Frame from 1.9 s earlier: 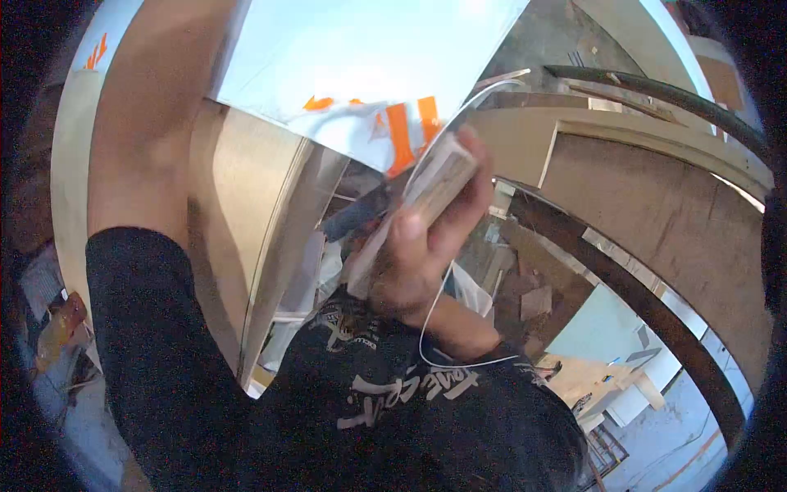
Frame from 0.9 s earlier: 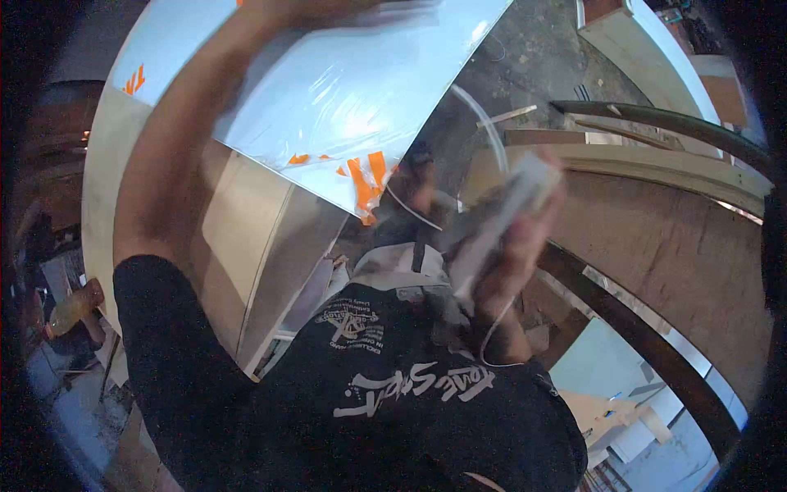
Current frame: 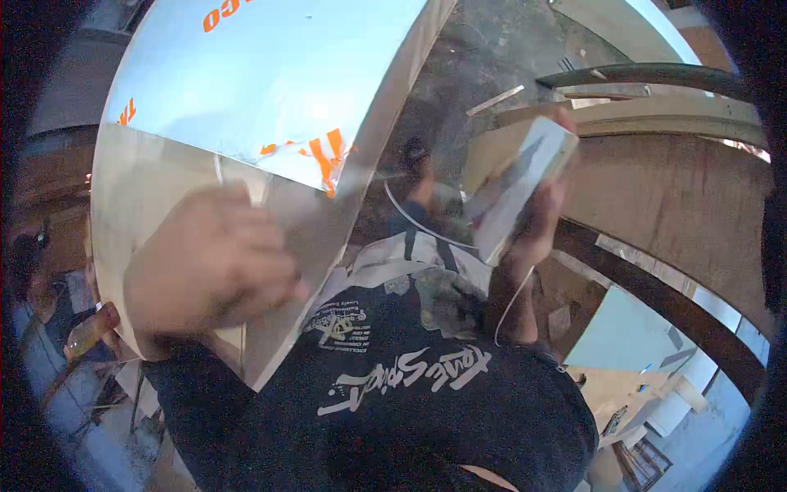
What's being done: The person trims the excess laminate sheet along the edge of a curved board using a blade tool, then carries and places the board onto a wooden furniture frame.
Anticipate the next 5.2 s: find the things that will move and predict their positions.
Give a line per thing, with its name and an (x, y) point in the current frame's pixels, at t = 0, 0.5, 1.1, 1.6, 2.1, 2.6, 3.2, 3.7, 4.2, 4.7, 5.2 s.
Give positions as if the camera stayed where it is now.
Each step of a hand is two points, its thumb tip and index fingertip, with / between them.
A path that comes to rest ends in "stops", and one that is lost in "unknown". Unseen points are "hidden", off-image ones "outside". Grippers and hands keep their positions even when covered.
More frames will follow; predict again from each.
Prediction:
wooden block trimmer with blade: (523, 187) (494, 163) (405, 84) (377, 126) (349, 188) (480, 180) (460, 101) (418, 25) (391, 26) (392, 39) (369, 75)
thin white laminate strip: (338, 203) (214, 272) stops
left hand: (277, 304)/(276, 270) (323, 196)/(337, 155) (264, 112)/(265, 105) (262, 105)/(258, 97) (241, 110)/(242, 106) (288, 180)/(300, 151) (256, 91)/(266, 82) (261, 167)/(274, 118) (265, 176)/(256, 123) (246, 175)/(257, 117) (234, 171)/(253, 101)
right hand: (553, 182)/(553, 113) (528, 132)/(545, 93) (404, 67)/(433, 32) (366, 109)/(398, 63) (338, 169)/(380, 115) (511, 197)/(509, 129) (494, 82)/(486, 61) (431, 9)/outside (372, 18)/outside (370, 28)/(407, 0) (347, 58)/(393, 25)

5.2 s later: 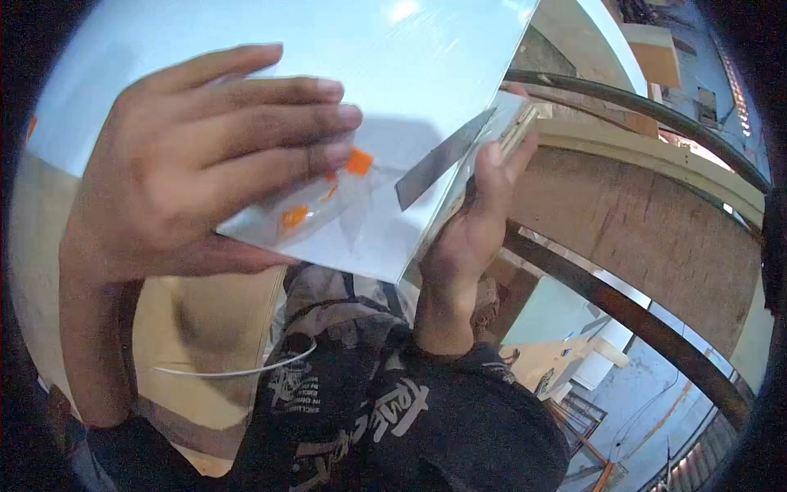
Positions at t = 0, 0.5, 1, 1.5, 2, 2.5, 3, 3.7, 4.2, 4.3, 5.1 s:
wooden block trimmer with blade: (489, 154) (467, 206) (465, 219) (464, 228) (450, 254) (441, 256) (451, 243) (571, 30) (554, 59) (560, 60) outside
left hand: (284, 261)/(317, 142) (315, 276)/(354, 166) (348, 281)/(316, 189) (371, 308)/(336, 200) (333, 267)/(331, 180) (334, 267)/(350, 176) (348, 264)/(367, 163) (496, 126)/(477, 28) (567, 46)/outside (566, 36)/outside outside
right hand: (499, 142)/(508, 87) (480, 191)/(500, 126) (475, 210)/(493, 144) (466, 230)/(494, 155) (458, 266)/(487, 172) (447, 271)/(470, 183) (472, 226)/(450, 206) (595, 19)/(582, 5) (570, 47)/(563, 38) (578, 49)/(570, 41) outside

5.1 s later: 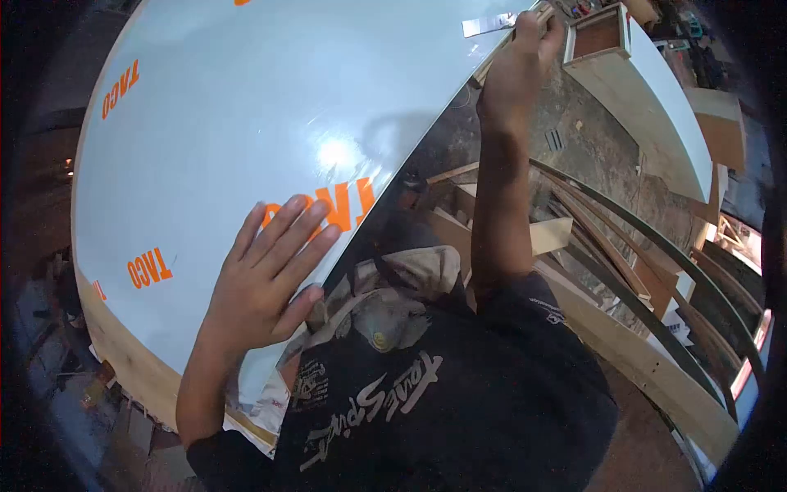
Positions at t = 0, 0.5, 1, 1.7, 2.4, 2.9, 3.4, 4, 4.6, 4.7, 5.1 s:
wooden block trimmer with blade: (512, 37) (426, 145) (390, 209) (425, 145) hidden hidden hidden (422, 355) (499, 242) (505, 238) (567, 233)
left hand: (313, 286)/(326, 226) (244, 273)/(219, 207) (233, 263)/(215, 217) (236, 118)/(224, 51) unknown
right hand: (531, 16)/(540, 12) (429, 137)/(471, 97) (386, 211)/(423, 157) (419, 128)/(450, 90) unknown

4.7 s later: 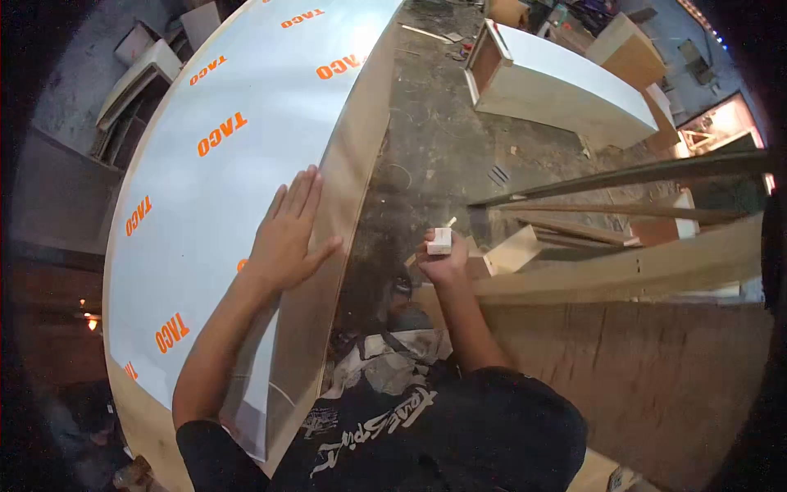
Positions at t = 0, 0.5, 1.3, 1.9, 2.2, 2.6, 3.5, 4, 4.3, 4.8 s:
wooden block trimmer with blade: (439, 241) (497, 215) (470, 93) (465, 26) outside outside (405, 14) (397, 24) (392, 30) (524, 71)
left hand: (335, 238)/(315, 177) (376, 121)/(361, 77) (413, 33)/(398, 9) (385, 4)/outside (358, 7)/outside stops
right hand: (450, 229)/(439, 227) (503, 206)/(495, 202) (477, 88)/(466, 82) (475, 15)/(463, 18) outside outside outside/(405, 1) unknown

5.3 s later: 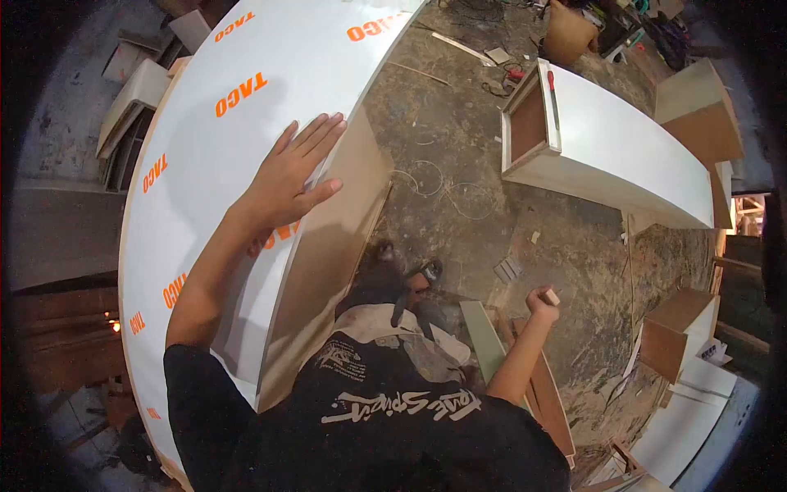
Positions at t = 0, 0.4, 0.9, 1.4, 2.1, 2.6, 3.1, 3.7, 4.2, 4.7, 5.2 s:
wooden block trimmer with blade: (550, 296) (522, 194) (382, 88) (359, 122) (337, 167) (314, 217) (300, 260) (287, 309) (471, 239) (477, 218) (500, 119)
left hand: (335, 185)/(340, 126) (333, 165)/(335, 113) (309, 201)/(308, 135) (309, 201)/(303, 128) (290, 162)/(302, 138) (278, 158)/(294, 139) unknown
right hand: (551, 303)/(550, 291) (542, 184)/(526, 176) (384, 60)/(398, 53) (354, 95)/(376, 77) (328, 147)/(352, 117) (306, 201)/(336, 164) unknown

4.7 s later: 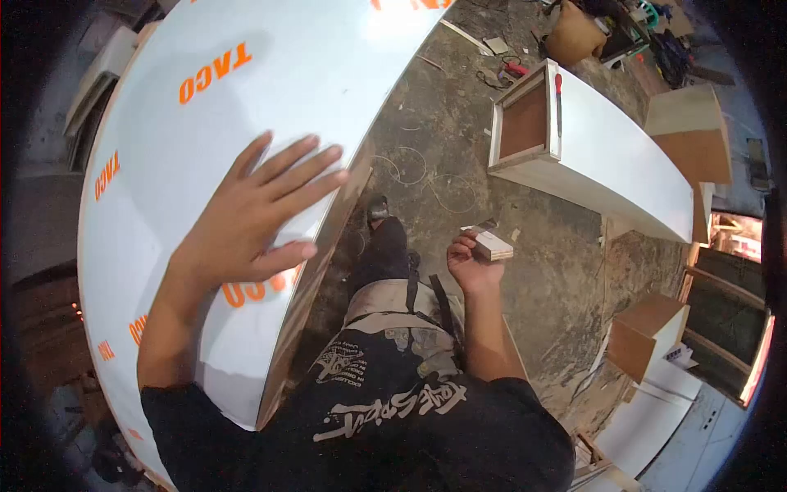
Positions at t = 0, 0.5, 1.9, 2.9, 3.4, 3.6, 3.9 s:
wooden block trimmer with blade: (488, 242) (535, 141) outside (434, 47) (401, 117) (389, 147) (362, 215)
left hand: (320, 250)/(336, 172) (410, 89)/(433, 45) outside (340, 19)/outside unknown
right hand: (496, 237)/(481, 231) (543, 134)/(531, 126) outside (439, 18)/(452, 8) unknown

